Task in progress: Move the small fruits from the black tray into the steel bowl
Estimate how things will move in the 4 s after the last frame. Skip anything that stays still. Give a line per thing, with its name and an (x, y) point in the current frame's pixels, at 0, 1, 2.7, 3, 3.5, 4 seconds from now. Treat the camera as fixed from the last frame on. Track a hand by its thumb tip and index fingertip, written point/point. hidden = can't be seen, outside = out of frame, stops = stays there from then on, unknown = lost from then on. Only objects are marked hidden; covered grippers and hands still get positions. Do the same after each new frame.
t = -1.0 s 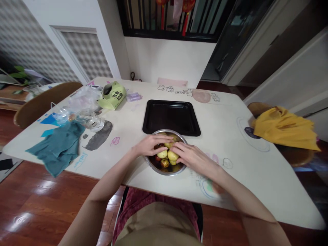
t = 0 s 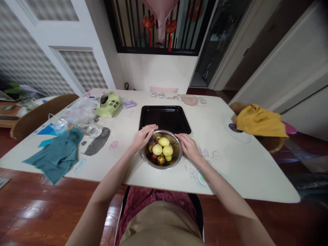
steel bowl: (161, 150) (162, 150) (170, 113) (174, 112) (181, 110) (162, 160)
large yellow oval fruit: (157, 149) (157, 149) (154, 125) stops
large yellow oval fruit: (164, 141) (164, 141) (161, 120) (162, 123) stops
large yellow oval fruit: (168, 150) (168, 150) (162, 129) stops
left hand: (154, 131)/(159, 129) (158, 138)/(165, 134) (159, 136)/(159, 125) (159, 136)/(159, 125) (156, 132)/(155, 122) (148, 127)/(151, 120)
right hand: (180, 140)/(173, 136) (174, 145)/(173, 147) (173, 104)/(173, 102) (178, 103)/(179, 101) (193, 102)/(193, 103) (168, 145)/(172, 147)

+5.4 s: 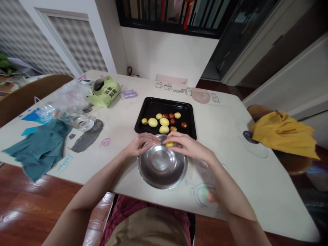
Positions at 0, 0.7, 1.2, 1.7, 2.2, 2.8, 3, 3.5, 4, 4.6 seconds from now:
small yellow-green jujube: (170, 145) (164, 153) stops
mottled red-brown jujube: (183, 125) (183, 125) (183, 126) (183, 126) (183, 127) (155, 153) stops
left hand: (155, 145)/(162, 146) (154, 144)/(161, 145) (154, 144)/(161, 145) (154, 144)/(161, 145) (154, 144)/(161, 145) (150, 138)/(155, 139) (151, 139)/(155, 140) (148, 130)/(152, 127) (145, 125)/(148, 118) (145, 123)/(148, 118)
right hand: (168, 148)/(162, 145) (165, 155)/(160, 156) (177, 133)/(171, 133) (186, 128)/(178, 123) (184, 129)/(178, 126) (156, 157)/(149, 153) (155, 159)/(150, 157) (156, 158)/(150, 154) (180, 132)/(175, 131) (184, 144)/(177, 142)

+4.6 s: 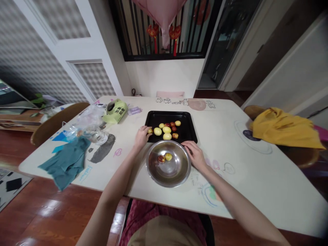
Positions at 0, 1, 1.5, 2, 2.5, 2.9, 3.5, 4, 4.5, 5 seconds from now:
yellow jujube with brown patches: (150, 131) (172, 160) stops
speckled yellow-brown jujube: (175, 135) (175, 135) (175, 135) (175, 135) (175, 135) (176, 134) (170, 150) (167, 168) (162, 170) (162, 169)
left hand: (150, 133)/(152, 129) (174, 166)/(177, 160) (173, 162)/(177, 157) (174, 163)/(179, 157) (173, 161)/(177, 154) (165, 151)/(169, 150) (161, 147)/(164, 149) (158, 144)/(161, 151) stops
right hand: (186, 147)/(180, 146) (184, 147)/(180, 147) (184, 147)/(180, 148) (185, 146)/(180, 146) (177, 135)/(175, 133) (174, 138)/(173, 134) (171, 154)/(166, 150) (170, 169)/(164, 171) (164, 173)/(159, 171) (178, 133)/(174, 133)

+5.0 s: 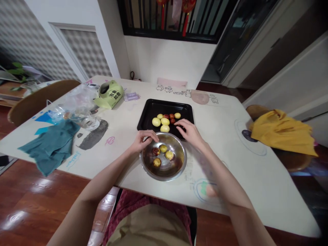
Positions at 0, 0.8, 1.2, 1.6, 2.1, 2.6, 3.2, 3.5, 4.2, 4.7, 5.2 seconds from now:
dark red jujube: (173, 121) (175, 125) (173, 130) (164, 157) (163, 158) (161, 153) stops
reddish-brown jujube: (172, 116) (172, 116) (172, 116) (172, 116) (172, 116) (172, 116) (172, 116) (172, 116) (172, 121) (175, 127) (160, 146)
left hand: (155, 138)/(158, 144) (155, 138)/(158, 144) (155, 138)/(157, 144) (155, 138)/(158, 144) (155, 138)/(158, 144) (155, 138)/(158, 144) (155, 138)/(158, 144) (155, 138)/(158, 144) (158, 141)/(165, 140) (158, 144)/(167, 135) (157, 142)/(165, 132)
right hand: (177, 126)/(173, 125) (176, 130)/(172, 124) (173, 134)/(169, 129) (165, 159)/(159, 158) (166, 160)/(159, 159) (164, 155)/(160, 154) (179, 128)/(176, 127) (179, 123)/(174, 115) (175, 124)/(169, 119) (174, 130)/(170, 125) (160, 150)/(156, 146)

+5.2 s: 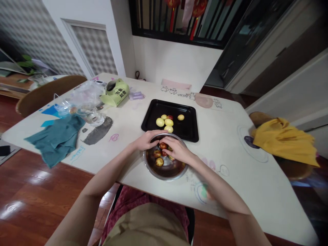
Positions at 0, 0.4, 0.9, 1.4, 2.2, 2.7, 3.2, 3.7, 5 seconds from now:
small yellow jujube: (181, 117) (181, 117) (181, 117) (180, 118) (183, 129) (170, 160) (170, 163) stops
left hand: (160, 142)/(169, 132) (159, 142)/(169, 133) (161, 143)/(168, 133) (161, 142)/(169, 133) (161, 143)/(170, 133) (161, 142)/(169, 133) (161, 143)/(169, 133) (160, 138)/(168, 131) (163, 117)/(169, 115)
right hand: (163, 150)/(159, 146) (162, 149)/(159, 146) (178, 129)/(174, 128) (183, 125)/(177, 116) (182, 131)/(178, 128) (173, 164)/(165, 165) (173, 162)/(167, 168) (173, 142)/(172, 145) (189, 147)/(182, 147)

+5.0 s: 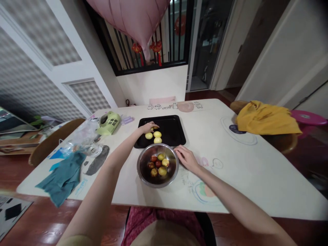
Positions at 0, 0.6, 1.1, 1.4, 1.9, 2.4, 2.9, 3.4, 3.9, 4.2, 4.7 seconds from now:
pale yellow-green jujube: (152, 129) (149, 126) (151, 146) (148, 151) (150, 154) (149, 152) (149, 152) (151, 154) (146, 165) (146, 167) (147, 169)
red and yellow jujube: hidden (153, 125) (156, 142) (154, 148) (164, 151) (164, 155) (163, 158) hidden hidden hidden hidden
left hand: (153, 132)/(159, 128) (153, 128)/(156, 124) (158, 150)/(162, 144) (156, 158)/(161, 150) (156, 160)/(157, 154) (156, 158)/(155, 148) (156, 157)/(155, 148) (156, 163)/(158, 151) (148, 175)/(154, 169) (148, 178)/(155, 170) (148, 175)/(152, 171)
right hand: (176, 151)/(172, 153) (176, 150)/(173, 153) (160, 149)/(160, 140) (156, 154)/(154, 146) (166, 155)/(163, 148) (166, 158)/(163, 156) (166, 159)/(164, 163) (163, 159)/(162, 162) stops

